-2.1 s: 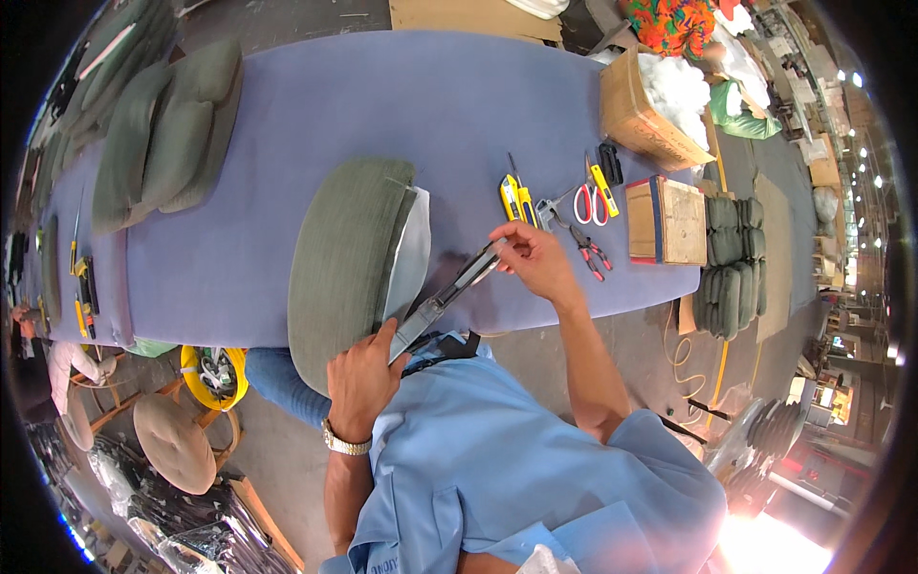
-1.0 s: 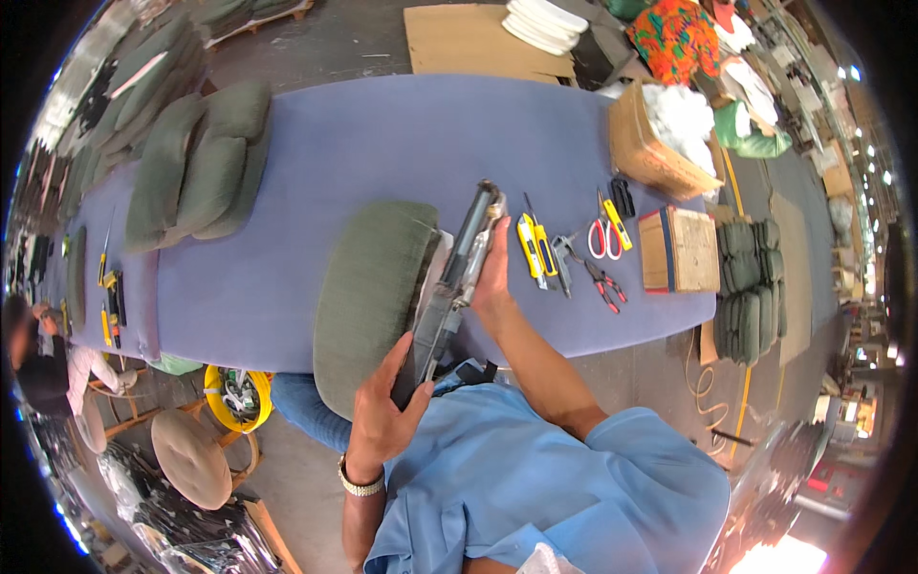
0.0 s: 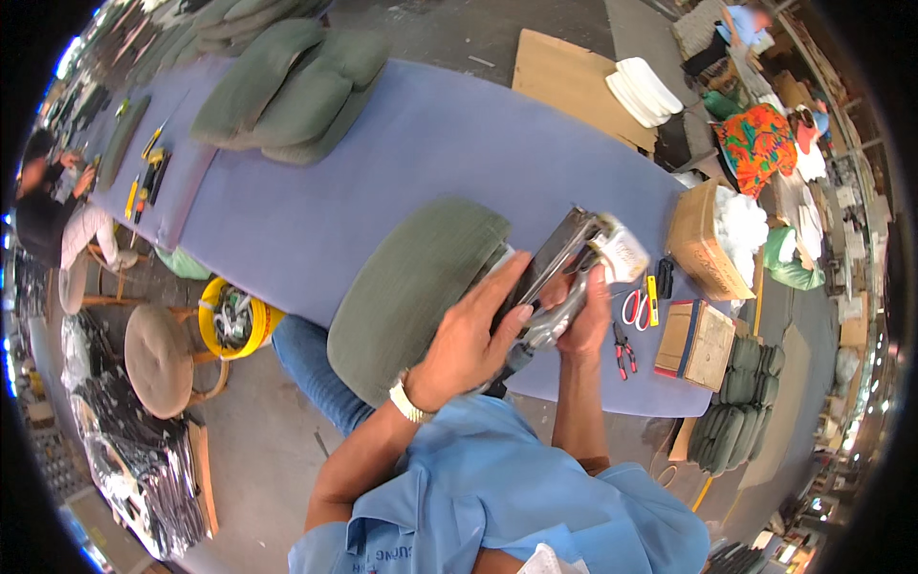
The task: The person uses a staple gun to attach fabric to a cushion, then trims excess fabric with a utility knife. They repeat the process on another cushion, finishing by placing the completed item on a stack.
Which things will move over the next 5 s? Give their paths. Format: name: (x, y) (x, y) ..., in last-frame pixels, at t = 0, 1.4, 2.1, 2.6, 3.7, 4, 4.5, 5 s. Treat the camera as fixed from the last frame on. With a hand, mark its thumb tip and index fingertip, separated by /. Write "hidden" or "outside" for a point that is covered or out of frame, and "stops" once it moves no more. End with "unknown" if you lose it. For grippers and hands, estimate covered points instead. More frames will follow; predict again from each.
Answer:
green upholstered cushion: (413, 294) (406, 261) (395, 268) (398, 269) (385, 267) (390, 270) (393, 277) (405, 276)
silver pneumatic staple gun: (574, 273) (516, 322) (516, 322) (528, 312) (425, 373) (431, 379) (496, 353) (519, 318)
left hand: (524, 312)/(517, 256) (358, 354)/(356, 345) (379, 353)/(345, 333) (381, 354)/(345, 332) (384, 379)/(347, 336) (391, 381)/(349, 338) (390, 363)/(344, 337) (407, 364)/(360, 337)
right hand: (601, 265)/(569, 262) (378, 295)/(403, 307) (502, 320)/(508, 292) (511, 321)/(518, 291) (412, 392)/(386, 348) (412, 394)/(391, 350) (466, 380)/(457, 336) (462, 264)/(471, 252)

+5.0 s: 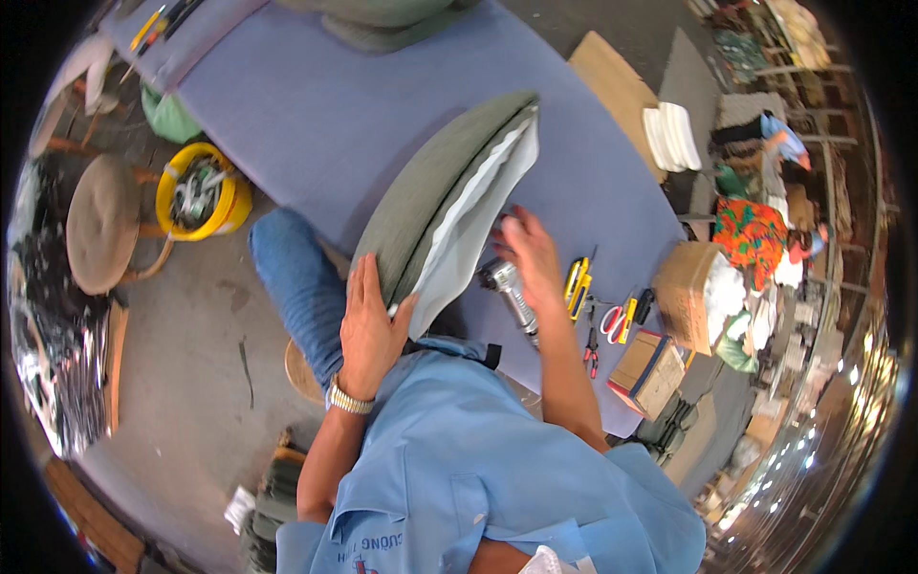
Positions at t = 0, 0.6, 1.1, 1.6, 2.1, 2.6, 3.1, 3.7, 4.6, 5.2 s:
green upholstered cushion: (448, 208) (431, 128) (447, 196) (511, 204) (513, 220) (444, 199) (387, 196) (412, 197) (397, 206) (401, 203)
large yellow utility knife: (572, 281) (572, 281) (572, 281) (559, 275) (580, 216) (501, 155) (539, 142) (474, 108) (478, 111) (483, 110)
left hand: (412, 302)/(368, 256) (370, 265)/(291, 195) (379, 295)/(354, 227) (480, 322)/(469, 237) (502, 217)/(501, 157) (429, 162)/(425, 187) (353, 151)/(345, 168) (415, 95)/(441, 70) (402, 77)/(389, 78) (409, 76)/(395, 84)
right hand: (507, 220)/(506, 211) (477, 198)/(478, 136) (508, 205)/(522, 176) (550, 291)/(567, 285) (558, 216)/(560, 205) (482, 175)/(482, 151) (514, 124)/(503, 119) (453, 86)/(455, 73) (454, 89)/(454, 80) (451, 90)/(460, 80)

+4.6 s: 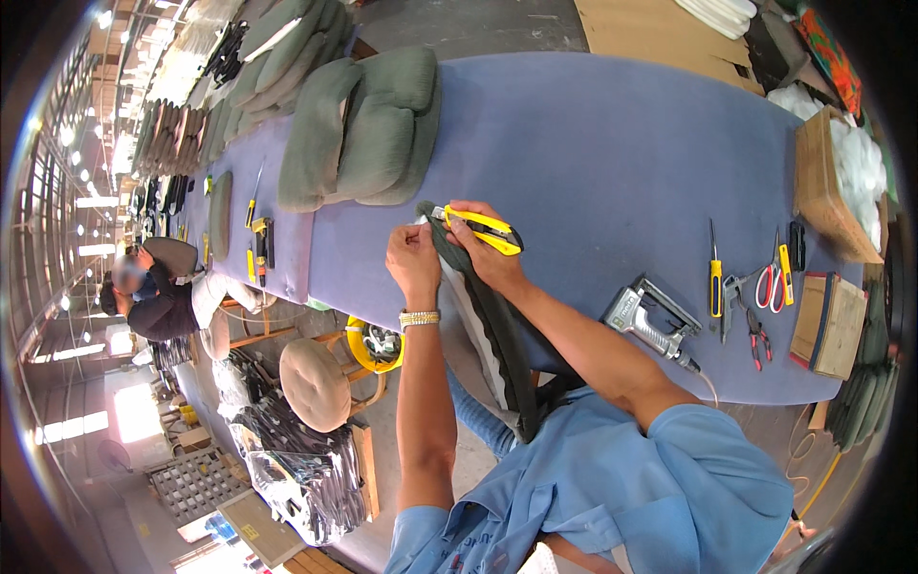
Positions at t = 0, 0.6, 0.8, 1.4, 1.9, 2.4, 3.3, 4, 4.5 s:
large yellow utility knife: (480, 228) (477, 233) (477, 235) (484, 248) (500, 274) (521, 341) (517, 367) (542, 379) (547, 398)
left hand: (426, 225)/(421, 231) (428, 223)/(428, 233) (429, 219)/(430, 229) (430, 218)/(430, 225) (421, 219)/(421, 228) (419, 208)/(420, 216) (485, 279)/(475, 284) (502, 275)/(487, 279) (509, 302)/(492, 306)
right hand: (455, 222)/(452, 210) (450, 229)/(449, 215) (453, 231)/(451, 215) (455, 243)/(455, 224) (468, 266)/(468, 245) (498, 327)/(493, 309) (510, 338)/(501, 315) (532, 352)/(528, 326) (531, 364)/(534, 339)

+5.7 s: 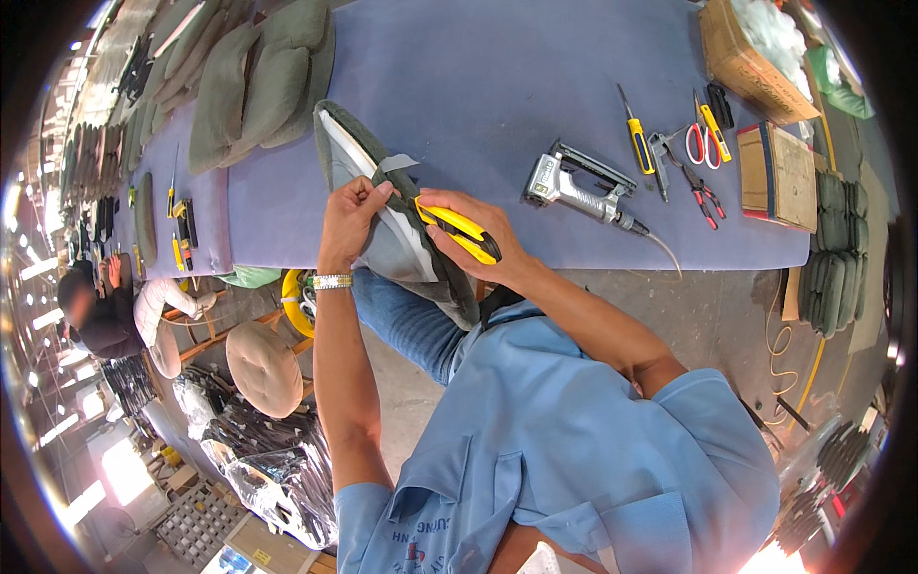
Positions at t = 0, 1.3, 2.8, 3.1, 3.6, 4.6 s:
green upholstered cushion: (394, 222) (400, 214) (396, 208) stops
large yellow utility knife: (459, 231) (489, 261) (515, 301) (521, 307) (530, 311) (530, 304)
left hand: (390, 183)/(380, 204) (394, 167)/(391, 188) (440, 242)/(425, 265) (436, 235)/(422, 262) (435, 232)/(429, 259) (455, 263)/(431, 273)
right hand: (434, 232)/(426, 201) (462, 258)/(457, 231) (487, 298)/(479, 271) (495, 306)/(486, 277) stops

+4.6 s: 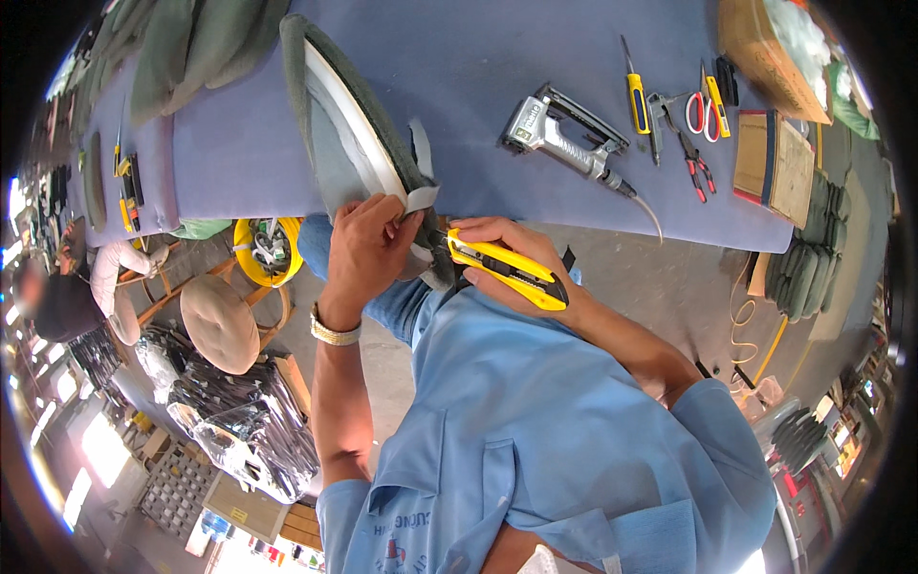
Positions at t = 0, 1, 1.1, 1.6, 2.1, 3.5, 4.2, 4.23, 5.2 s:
green upholstered cushion: (359, 146) (362, 144) (362, 144) (374, 141) (367, 143) (353, 180) (346, 188) (346, 188) (327, 202)
large yellow utility knife: (508, 270) (498, 276) (498, 276) (502, 287) (496, 287) (462, 215) (435, 231) (435, 231) (445, 199)
left hand: (420, 216)/(392, 227) (395, 214)/(401, 219) (395, 211)/(400, 218) (397, 211)/(403, 219) (377, 207)/(385, 219) (345, 263)/(360, 270) (348, 291)/(365, 297) (348, 290)/(365, 298) (341, 266)/(310, 262)
right hand: (469, 276)/(462, 240) (461, 271)/(464, 240) (461, 273)/(466, 242) (467, 278)/(470, 251) (457, 278)/(462, 250) (435, 227)/(421, 202) (411, 249)/(392, 224) (411, 250)/(392, 227) (438, 207)/(419, 170)

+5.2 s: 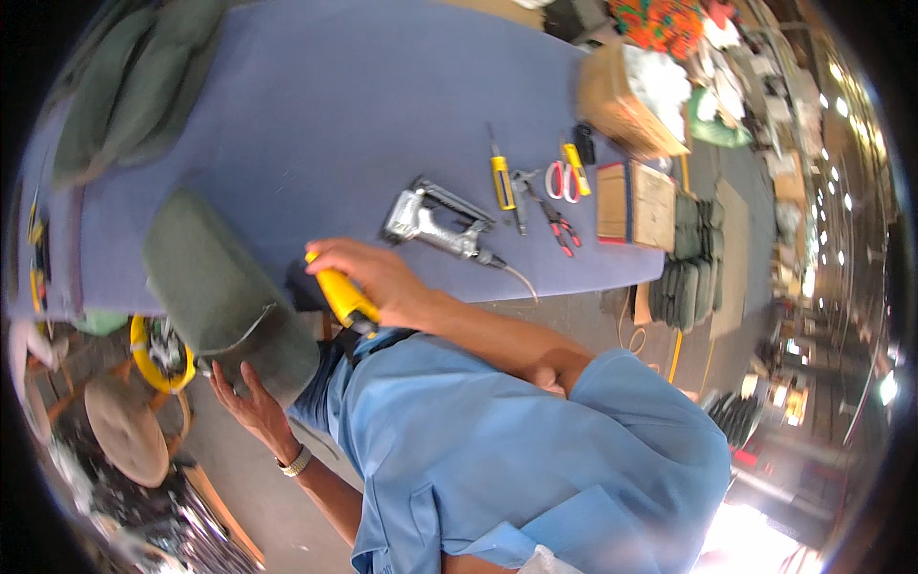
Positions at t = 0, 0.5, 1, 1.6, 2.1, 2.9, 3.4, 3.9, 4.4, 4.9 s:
large yellow utility knife: (341, 293) (333, 278) (301, 279) (315, 300) (298, 318) (295, 343) (298, 351) (304, 349) (263, 286) (263, 207)
red and black pliers: (558, 225) (558, 225) (558, 231) (398, 244) (338, 269) (333, 303) (335, 313) (340, 312) (432, 270) (556, 315)
left hand: (246, 363)/(216, 359) (338, 280)/(352, 275) (286, 285)/(300, 259) (315, 301)/(326, 289) (296, 320)/(305, 305) (295, 348)/(303, 333) (297, 353)/(305, 337) (302, 350)/(309, 333) (261, 279)/(271, 286) (269, 207)/(269, 201)
right hand: (335, 300)/(318, 267) (365, 278)/(346, 228) (548, 244)/(564, 237) (409, 270)/(387, 238) (355, 294)/(328, 253) (348, 326)/(326, 287) (348, 336)/(327, 296) (343, 336)/(333, 298) (424, 289)/(428, 266) (545, 316)/(549, 314)

